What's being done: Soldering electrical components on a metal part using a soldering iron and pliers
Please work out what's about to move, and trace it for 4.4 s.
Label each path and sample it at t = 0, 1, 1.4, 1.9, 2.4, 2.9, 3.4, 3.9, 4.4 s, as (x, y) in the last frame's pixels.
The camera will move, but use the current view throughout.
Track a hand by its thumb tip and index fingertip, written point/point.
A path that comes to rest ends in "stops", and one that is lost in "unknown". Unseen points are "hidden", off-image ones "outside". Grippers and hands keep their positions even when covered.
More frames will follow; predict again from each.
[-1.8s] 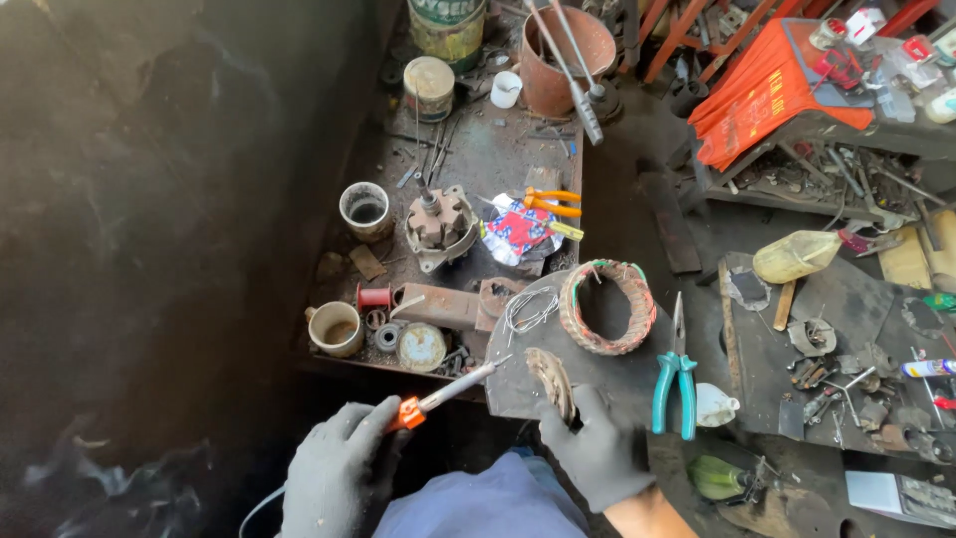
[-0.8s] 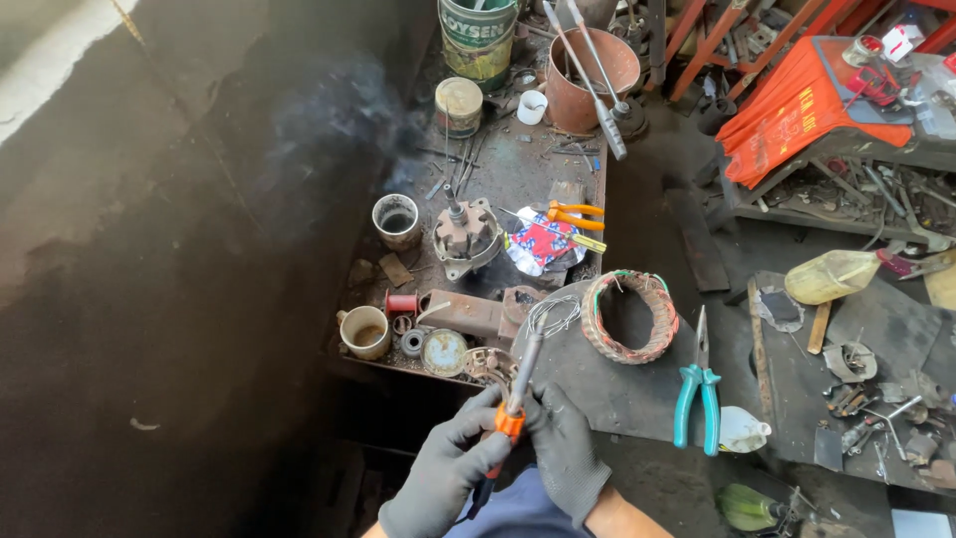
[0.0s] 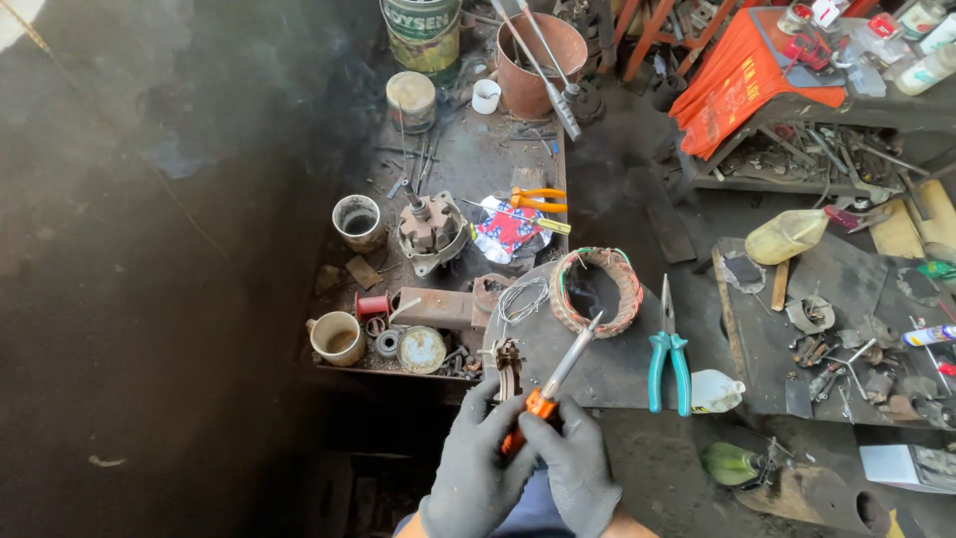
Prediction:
orange-handled soldering iron: (541, 402) (579, 461) (575, 469) (573, 472) (567, 472) (562, 470) (556, 473) (550, 476) (543, 482)
crescent-shaped metal rectifier plate: (506, 369) (493, 406) (493, 406) (496, 401) (500, 401) (499, 401) (491, 408) (498, 404) (501, 404)
left hand: (540, 442)/(528, 392) (475, 424)/(486, 427) (472, 418)/(483, 423) (487, 421)/(501, 426) (490, 421)/(502, 427) (484, 428)/(489, 431) (498, 457)/(484, 441) (501, 446)/(507, 426) (510, 451)/(494, 441)
right hand: (526, 419)/(528, 409) (585, 490)/(594, 446) (584, 499)/(588, 455) (575, 500)/(586, 458) (573, 499)/(583, 457) (568, 496)/(572, 454) (561, 503)/(568, 451) (552, 502)/(565, 449) (546, 508)/(556, 457)

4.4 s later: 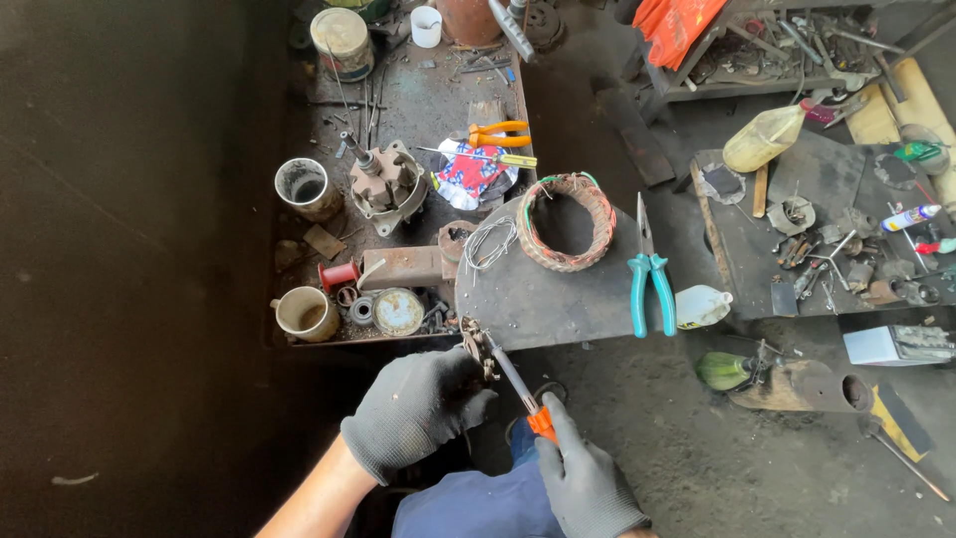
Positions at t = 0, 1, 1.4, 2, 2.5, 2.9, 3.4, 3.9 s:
left hand: (493, 398)/(476, 390) (489, 392)/(488, 379) (486, 395)/(497, 368) (486, 398)/(495, 372) (485, 394)/(493, 374) (485, 396)/(492, 376) (489, 400)/(482, 383) (486, 418)/(476, 385)
right hand: (544, 443)/(549, 394) (538, 444)/(545, 396) (537, 444)/(544, 394) (538, 443)/(543, 401) (534, 444)/(541, 403) (534, 442)/(539, 403) (534, 441)/(534, 404) (536, 441)/(530, 406)

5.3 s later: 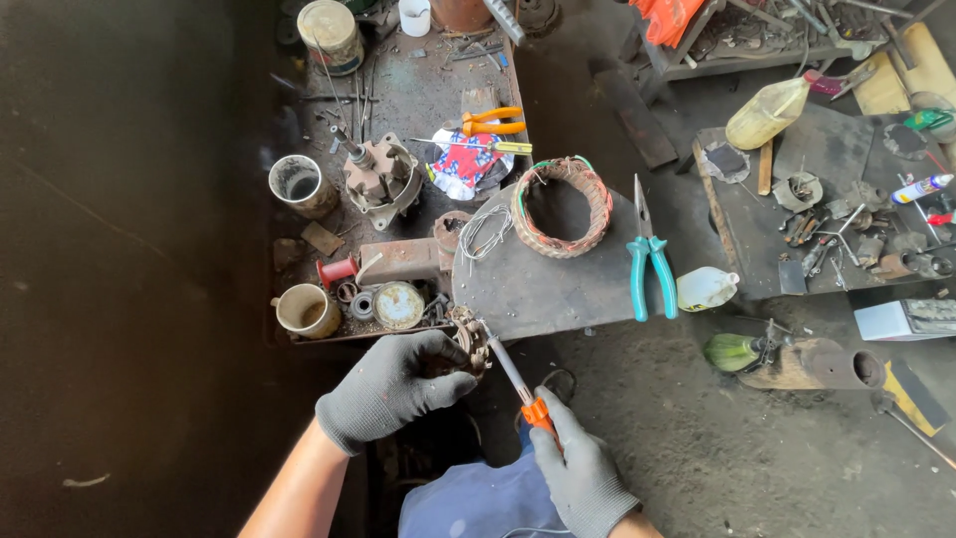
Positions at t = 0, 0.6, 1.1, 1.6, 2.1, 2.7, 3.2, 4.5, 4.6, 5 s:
orange-handled soldering iron: (533, 411) (532, 414) (537, 420) (547, 409) (552, 412) (533, 416) (532, 414) (549, 397) (552, 396) (600, 388)
crescent-shaped metal rectifier plate: (471, 344) (473, 345) (476, 350) (491, 364) (499, 387) (463, 376) (465, 373) (492, 336) (495, 335) (499, 303)
left hand: (472, 384)/(468, 377) (480, 398)/(473, 370) (474, 427)/(467, 389) (488, 443)/(491, 399) (488, 436)/(490, 408) (475, 431)/(461, 403) (475, 426)/(458, 397) (472, 421)/(483, 381) (479, 420)/(487, 377) (484, 360)/(493, 344)
right hand: (538, 431)/(541, 390) (537, 433)/(535, 401) (541, 440)/(546, 403) (546, 425)/(553, 397) (551, 427)/(558, 397) (536, 435)/(542, 400) (534, 433)/(538, 401) (552, 416)/(553, 384) (554, 414)/(557, 383) (600, 411)/(593, 423)

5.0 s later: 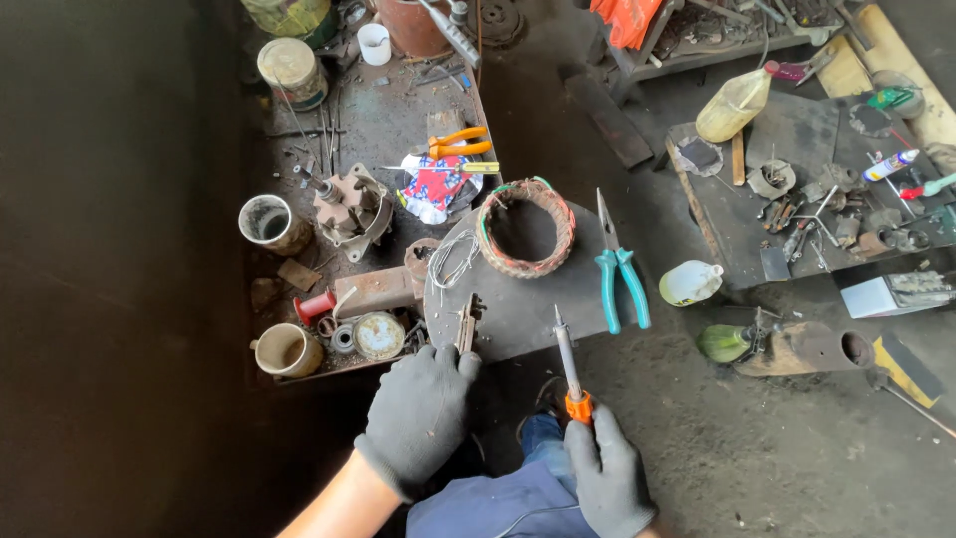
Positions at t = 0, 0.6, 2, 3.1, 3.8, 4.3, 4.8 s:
orange-handled soldering iron: (578, 402) (573, 401) (565, 399) (558, 394) (551, 392) (500, 399) hidden
crescent-shaped metal rectifier plate: (468, 329) (473, 348) (458, 328) (456, 382) (455, 371) (391, 368) (157, 330)
left hand: (458, 387)/(466, 370) (487, 399)/(473, 371) (450, 385)/(461, 361) (411, 399)/(432, 390) (425, 387)/(437, 373) (378, 420)/(368, 387) (167, 390)/(150, 363)
right hand: (580, 425)/(575, 437) (576, 423)/(571, 393) (568, 423)/(561, 409) (556, 415)/(548, 403) (551, 414)/(542, 392) (500, 424)/(490, 404) (346, 333)/(323, 320)

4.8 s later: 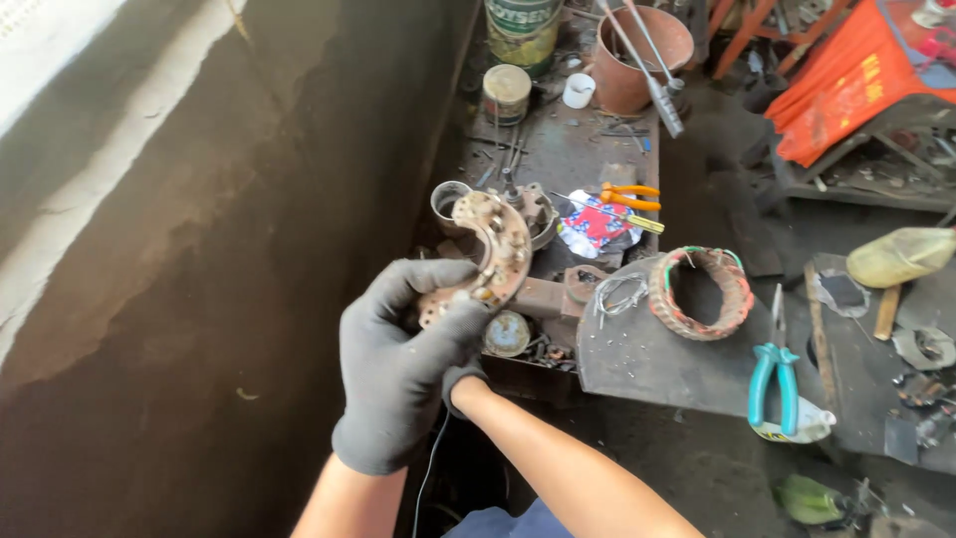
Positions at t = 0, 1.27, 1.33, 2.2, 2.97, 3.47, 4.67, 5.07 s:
crescent-shaped metal rectifier plate: (493, 257) (520, 334) (550, 350) (693, 415) (679, 399) (668, 389) (732, 404) (732, 409)
teal long-nose pliers: (775, 356) (775, 356) (775, 356) (775, 356) (761, 357) (809, 342) (770, 353) (777, 360)
left hand: (486, 303)/(470, 279) (524, 368)/(505, 353) (557, 407)/(542, 382) (681, 415)/(678, 391) (671, 395)/(695, 369) (654, 381)/(693, 365) (750, 409)/(770, 426) (743, 421)/(767, 417)
right hand: (471, 324)/(459, 304) (527, 383)/(514, 348) (591, 395)/(541, 344) (713, 429)/(693, 389) (758, 385)/(755, 337) (830, 365)/(811, 341) (798, 369)/(786, 357) (811, 372)/(798, 361)

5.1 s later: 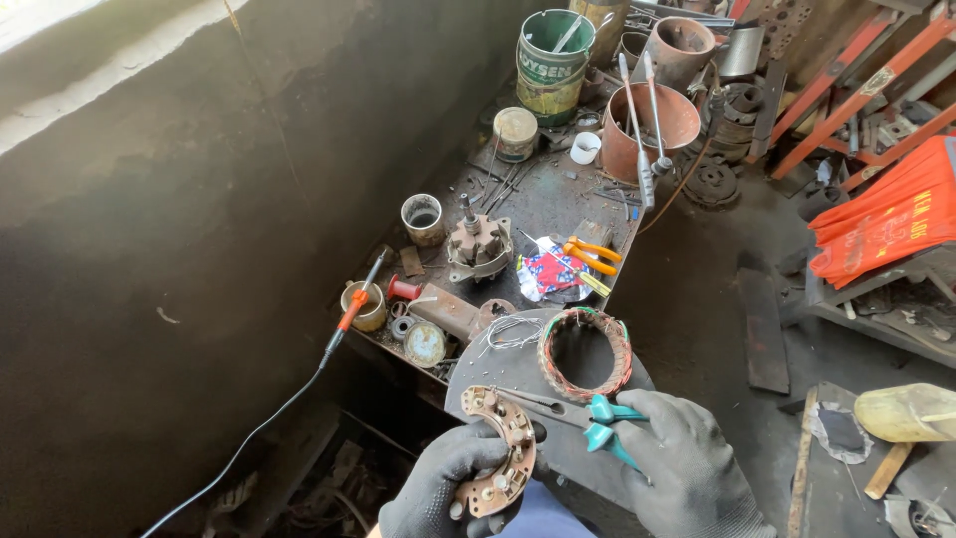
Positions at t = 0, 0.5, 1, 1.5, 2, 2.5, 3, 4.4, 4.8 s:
crescent-shaped metal rectifier plate: (509, 445) (511, 439) (497, 403) (493, 396) (489, 400) (501, 420) (497, 419) (489, 370) (481, 371)
teal long-nose pliers: (593, 423) (588, 426) (572, 438) (574, 439) (585, 440) (596, 427) (593, 424) (568, 417) (566, 418)
left hand: (507, 458)/(544, 466) (525, 436)/(524, 444) (514, 414)/(508, 407) (506, 411)/(495, 406) (498, 417)/(498, 393) (515, 419)/(513, 454) (491, 426)/(528, 436) (501, 382)/(494, 324) (497, 389)/(481, 330)
right hand: (624, 447)/(613, 431) (622, 454)/(609, 430) (604, 491)/(586, 453) (608, 492)/(596, 466) (625, 491)/(606, 465) (631, 478)/(607, 449) (629, 471)/(603, 435) (596, 457)/(570, 429) (594, 463)/(574, 435)

